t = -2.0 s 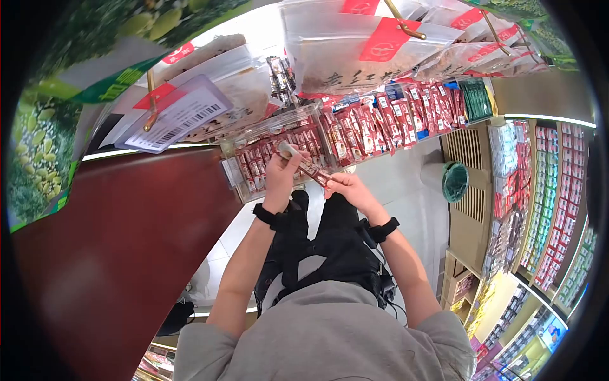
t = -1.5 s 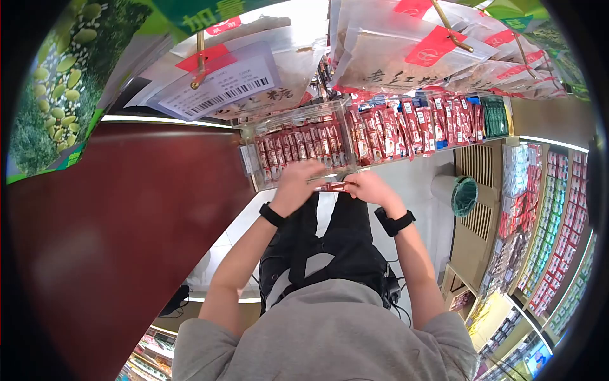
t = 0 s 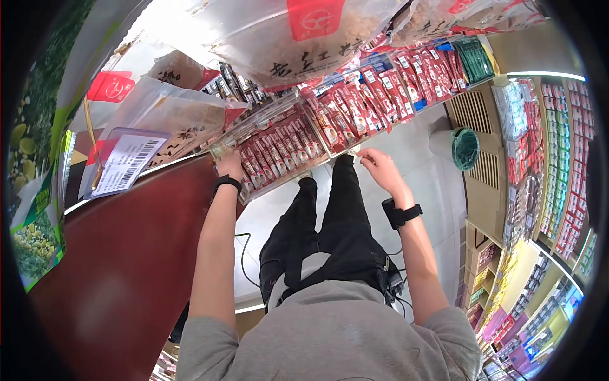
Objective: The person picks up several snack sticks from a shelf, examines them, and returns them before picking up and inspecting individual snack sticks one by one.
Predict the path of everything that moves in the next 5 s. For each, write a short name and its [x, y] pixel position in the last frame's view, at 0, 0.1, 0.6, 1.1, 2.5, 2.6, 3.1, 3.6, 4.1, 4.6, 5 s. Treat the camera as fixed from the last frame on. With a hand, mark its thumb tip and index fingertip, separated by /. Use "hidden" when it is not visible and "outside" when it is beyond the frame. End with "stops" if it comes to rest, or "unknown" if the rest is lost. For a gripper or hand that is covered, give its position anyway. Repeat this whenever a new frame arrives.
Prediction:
red wrapped snack stick: hidden hidden hidden hidden hidden hidden hidden hidden hidden [325, 120] [295, 157]
left hand: [236, 161]/[237, 158] [237, 157]/[237, 155] [236, 156]/[233, 148] [233, 153]/[230, 151] [244, 160]/[233, 149] [252, 161]/[240, 146] [271, 161]/[255, 144] [272, 162]/[252, 146] [283, 164]/[268, 145] [295, 160]/[288, 144] [284, 148]/[285, 143]
right hand: [364, 161]/[361, 155] [365, 161]/[362, 155] [362, 159]/[360, 153] [357, 160]/[355, 155] [348, 157]/[345, 153] [348, 157]/[345, 152] [348, 157]/[345, 152] [344, 156]/[340, 150] [347, 130]/[356, 121] [329, 135]/[340, 132] [301, 172]/[311, 161]

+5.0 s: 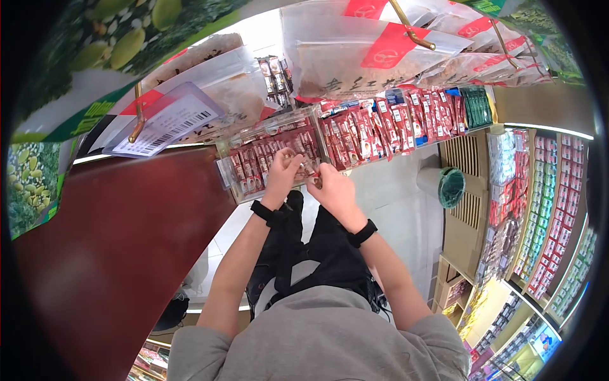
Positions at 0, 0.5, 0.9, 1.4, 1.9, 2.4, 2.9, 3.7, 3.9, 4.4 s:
red wrapped snack stick: [306, 167] [312, 172] [287, 159] hidden hidden hidden hidden hidden hidden hidden
red wrapped snack stick: hidden hidden hidden hidden hidden hidden [365, 132] [291, 158] hidden hidden
left hand: [299, 156]/[299, 152] [308, 182]/[310, 170] [281, 161]/[285, 148] [256, 139]/[255, 137] [274, 154]/[264, 139] [282, 151]/[277, 132] [297, 158]/[293, 144] [285, 149]/[281, 133] [284, 139]/[286, 125] [295, 138]/[297, 123]
right hand: [310, 182]/[321, 173] [311, 175]/[314, 178] [307, 166]/[303, 165] [322, 198]/[320, 193] [320, 199]/[319, 193] [350, 177]/[353, 170] [361, 142]/[372, 142] [314, 187]/[317, 178] [331, 187]/[334, 180] [332, 204]/[332, 197]

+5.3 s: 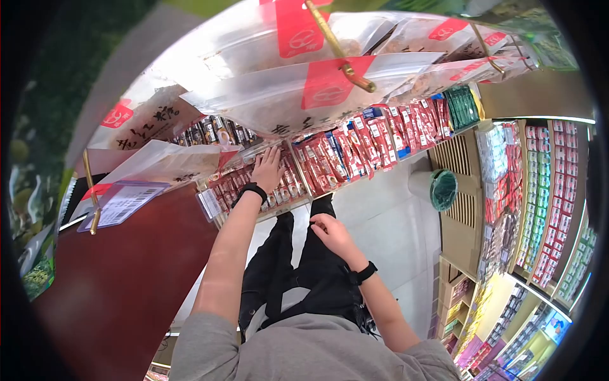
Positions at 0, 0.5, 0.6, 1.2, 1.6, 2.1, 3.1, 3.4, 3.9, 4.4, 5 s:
red wrapped snack stick: hidden hidden hidden hidden [384, 163] [289, 227] [268, 199] [291, 201] [285, 169] hidden hidden
left hand: [283, 169]/[277, 150] [278, 214]/[279, 207] [276, 226]/[277, 218] [290, 248]/[288, 237] [282, 236]/[283, 227] [266, 245]/[263, 229] [267, 199]/[267, 195] [288, 191]/[288, 194] [290, 172]/[286, 172] [294, 175]/[284, 175] [288, 184]/[287, 184]
right hand: [314, 227]/[314, 220] [368, 190]/[375, 182] [375, 182]/[382, 175] [382, 164]/[390, 161] [384, 161]/[387, 160] [339, 233]/[337, 229] [287, 220]/[291, 210] [298, 214]/[303, 214] [341, 209]/[340, 207] [340, 202]/[340, 199] [310, 192]/[317, 195]

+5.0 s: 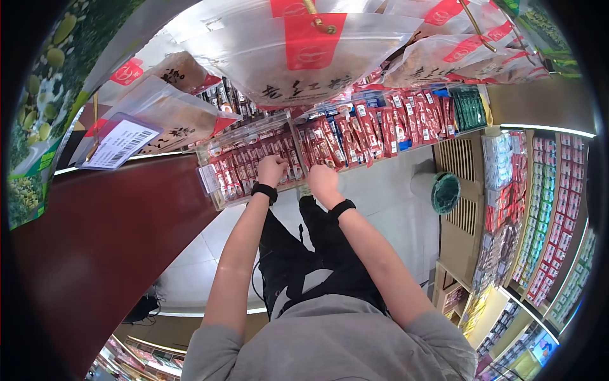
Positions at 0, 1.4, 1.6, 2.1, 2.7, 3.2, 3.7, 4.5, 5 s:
red wrapped snack stick: [315, 157] [282, 178] [274, 159] hidden hidden hidden hidden hidden hidden
red wrapped snack stick: hidden hidden hidden [317, 157] [318, 158] [286, 169] [276, 167] [285, 183] [275, 172]
left hand: [286, 164]/[285, 164] [277, 161]/[274, 167] [280, 156]/[275, 163] [287, 159]/[278, 157] [283, 158]/[276, 162] [281, 157]/[284, 160] [277, 159]/[273, 164] [277, 168]/[279, 174] [272, 165]/[266, 171]
right hand: [307, 174]/[314, 177] [292, 190]/[294, 194] [315, 175]/[317, 174] [317, 173]/[327, 177] [320, 172]/[323, 173] [295, 182]/[297, 182] [308, 178]/[308, 175] [291, 185]/[281, 186] [291, 182]/[291, 183]

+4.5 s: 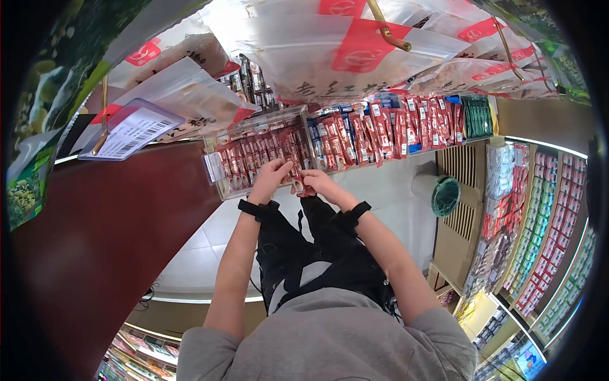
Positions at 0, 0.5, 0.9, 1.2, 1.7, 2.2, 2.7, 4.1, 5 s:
red wrapped snack stick: [297, 178] [284, 165] [284, 162] [287, 151] hidden hidden hidden hidden hidden
left hand: [290, 163]/[291, 169] [282, 157]/[275, 163] [284, 153]/[277, 156] [285, 152]/[279, 152] [288, 153]/[280, 153] [289, 155]/[279, 146] [290, 152]/[279, 144] [293, 153]/[280, 157] [291, 153]/[281, 161]
right hand: [303, 181]/[292, 181] [302, 177]/[301, 178] [296, 175]/[297, 164] [297, 171]/[298, 158] [301, 171]/[302, 157] [300, 171]/[302, 156] [299, 170]/[300, 156] [326, 139]/[334, 123] [324, 128]/[329, 119]

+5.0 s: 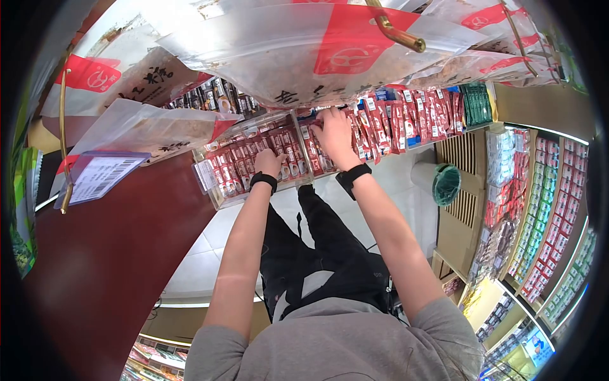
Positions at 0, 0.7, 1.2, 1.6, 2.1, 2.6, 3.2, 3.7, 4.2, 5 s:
red wrapped snack stick: [321, 136] [303, 154] [268, 153] [253, 168] [252, 167] [267, 159] hidden hidden hidden hidden
left hand: [284, 154]/[274, 163] [273, 154]/[269, 158] [268, 161]/[268, 154] [249, 164]/[253, 163] [252, 160]/[252, 164] [267, 155]/[262, 158] [269, 157]/[263, 155] [271, 158]/[265, 159] [276, 162]/[271, 146] [275, 167]/[273, 139]
right hand: [315, 127]/[321, 118] [305, 128]/[306, 124] [267, 136]/[270, 134] [264, 179]/[264, 180] [277, 175]/[274, 165] [284, 174]/[284, 167] [282, 174]/[278, 161] [282, 182]/[281, 164] [276, 170]/[285, 147] [276, 173]/[286, 149]

